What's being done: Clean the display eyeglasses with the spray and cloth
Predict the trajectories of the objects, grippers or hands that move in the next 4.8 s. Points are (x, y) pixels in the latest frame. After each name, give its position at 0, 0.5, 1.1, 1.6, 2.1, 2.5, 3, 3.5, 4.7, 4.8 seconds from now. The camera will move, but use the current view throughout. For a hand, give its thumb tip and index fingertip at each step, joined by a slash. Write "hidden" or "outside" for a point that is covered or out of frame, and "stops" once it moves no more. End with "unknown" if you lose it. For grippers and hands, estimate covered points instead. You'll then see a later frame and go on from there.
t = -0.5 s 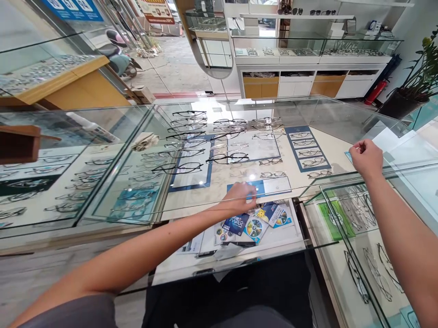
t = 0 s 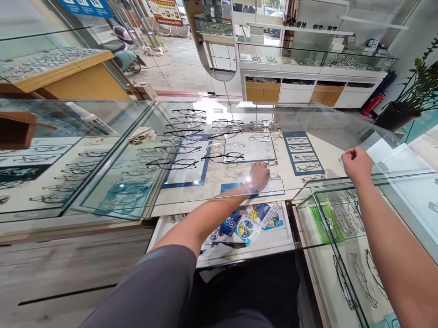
light wire-frame eyeglasses: (261, 128) (261, 128) (261, 128) (264, 134) (203, 249) (250, 170) (268, 151) (270, 158) hidden hidden
left hand: (268, 174)/(269, 177) (270, 187)/(270, 186) (160, 177)/(147, 188) (143, 168)/(141, 171) (140, 166)/(143, 168) (138, 166)/(138, 169) (137, 166)/(135, 173) (135, 165)/(131, 172) (141, 160)/(142, 166) (141, 161)/(143, 166)
right hand: (345, 157)/(346, 156) (344, 157)/(345, 156) (278, 142)/(277, 141) (276, 135)/(277, 137) (219, 245)/(236, 236) (243, 187)/(246, 174) (259, 158)/(264, 151) (264, 160)/(268, 160) (240, 156)/(241, 152) (239, 155)/(239, 153)

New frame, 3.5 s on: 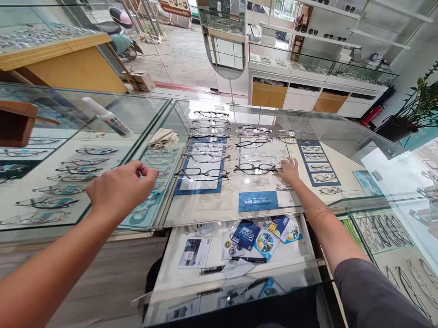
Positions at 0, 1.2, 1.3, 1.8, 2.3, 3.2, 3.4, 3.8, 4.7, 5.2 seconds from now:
black round-rimmed eyeglasses: (257, 169) (255, 167) (255, 165) (226, 244) (249, 205) (254, 170) (245, 176) (248, 175) (252, 177) (251, 178)
left hand: (153, 172)/(147, 179) (158, 166)/(158, 173) (158, 167)/(158, 172) (157, 165)/(158, 172) (157, 165)/(158, 171) (155, 167)/(156, 173) stops
right hand: (277, 167)/(279, 167) (261, 165)/(262, 161) (260, 164)/(260, 162) (248, 228)/(246, 228) (253, 204)/(254, 203) (261, 168)/(257, 168) (250, 175)/(248, 175) (252, 174)/(252, 175) (257, 177)/(256, 175) (255, 178)/(255, 177)

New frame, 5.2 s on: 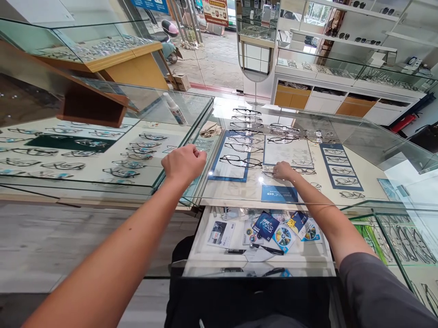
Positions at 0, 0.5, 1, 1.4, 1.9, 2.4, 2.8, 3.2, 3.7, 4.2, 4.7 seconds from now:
slim dark-rimmed eyeglasses: (281, 140) (281, 140) (281, 140) (281, 140) (282, 140) (282, 158) (259, 207) (278, 165) (277, 162) stops
left hand: (199, 154)/(198, 160) (200, 153)/(198, 159) (199, 152)/(199, 159) (200, 153)/(198, 155) (197, 149)/(196, 148) (199, 149)/(200, 149) (198, 150)/(199, 151) (197, 150)/(197, 152) (196, 150)/(195, 152) (197, 149)/(196, 151) (198, 149)/(198, 151)
right hand: (275, 175)/(274, 174) (276, 178)/(276, 176) (276, 182)/(275, 179) (259, 256)/(265, 252) (284, 146)/(283, 147) (275, 171)/(269, 164) (260, 224)/(260, 209) (274, 170)/(274, 164) (272, 167)/(274, 162) unknown

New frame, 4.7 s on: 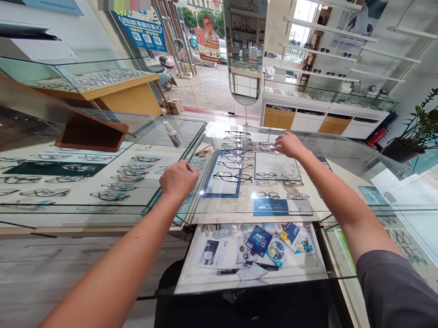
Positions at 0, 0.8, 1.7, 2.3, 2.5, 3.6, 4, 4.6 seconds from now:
dark thin-framed eyeglasses bunch: (270, 147) (265, 147) (265, 155) (265, 159) stops
left hand: (192, 168)/(191, 170) (192, 168)/(192, 169) (190, 168)/(190, 171) (183, 172)/(181, 178) (182, 172)/(178, 178) (182, 173)/(180, 178) (188, 172)/(186, 176) (197, 169)/(195, 171)
right hand: (276, 147)/(274, 147) (269, 151)/(269, 154) unknown

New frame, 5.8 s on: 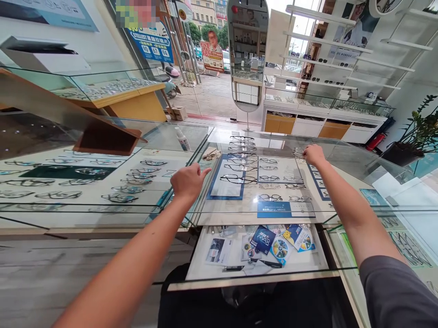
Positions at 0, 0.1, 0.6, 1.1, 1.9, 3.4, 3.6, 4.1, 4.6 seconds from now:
tagged metal-frame eyeglasses bunch: (300, 152) (297, 151) (240, 263) (243, 203) (288, 166) stops
left hand: (208, 168)/(200, 177) (210, 168)/(201, 176) (201, 171)/(201, 172) (201, 171)/(201, 174) (198, 175)/(191, 180) (197, 175)/(191, 181) (197, 175)/(192, 180) (197, 175)/(194, 178) (206, 172)/(205, 174)
right hand: (305, 154)/(302, 156) (302, 153)/(299, 154) (253, 257)/(247, 266) (245, 198)/(241, 201) (289, 167)/(286, 169) (274, 168)/(273, 168) (275, 167)/(274, 168) (255, 170)/(254, 169) (222, 234)/(231, 237)

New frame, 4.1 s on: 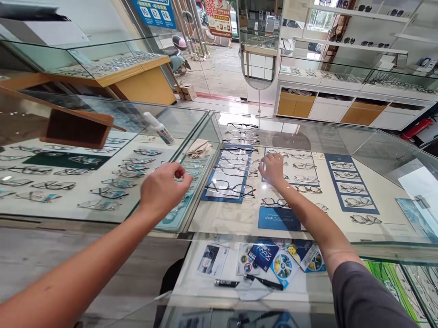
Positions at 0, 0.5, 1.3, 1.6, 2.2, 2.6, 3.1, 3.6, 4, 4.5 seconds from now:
black-framed eyeglasses bunch: (229, 190) (229, 190) (241, 186) (240, 187) (227, 183) (173, 306) (230, 191) (230, 187) stops
left hand: (186, 174)/(182, 178) (198, 170)/(198, 172) (185, 186)/(178, 165) (183, 190)/(176, 168) (185, 187)/(177, 167) (187, 182)/(182, 165) (179, 166)/(169, 155) stops
right hand: (261, 164)/(260, 162) (214, 248)/(224, 254) (244, 186)/(247, 183) (243, 189)/(247, 190) (232, 185)/(237, 190) (188, 297)/(191, 305) (233, 196)/(234, 199) (233, 190)/(233, 190) stops

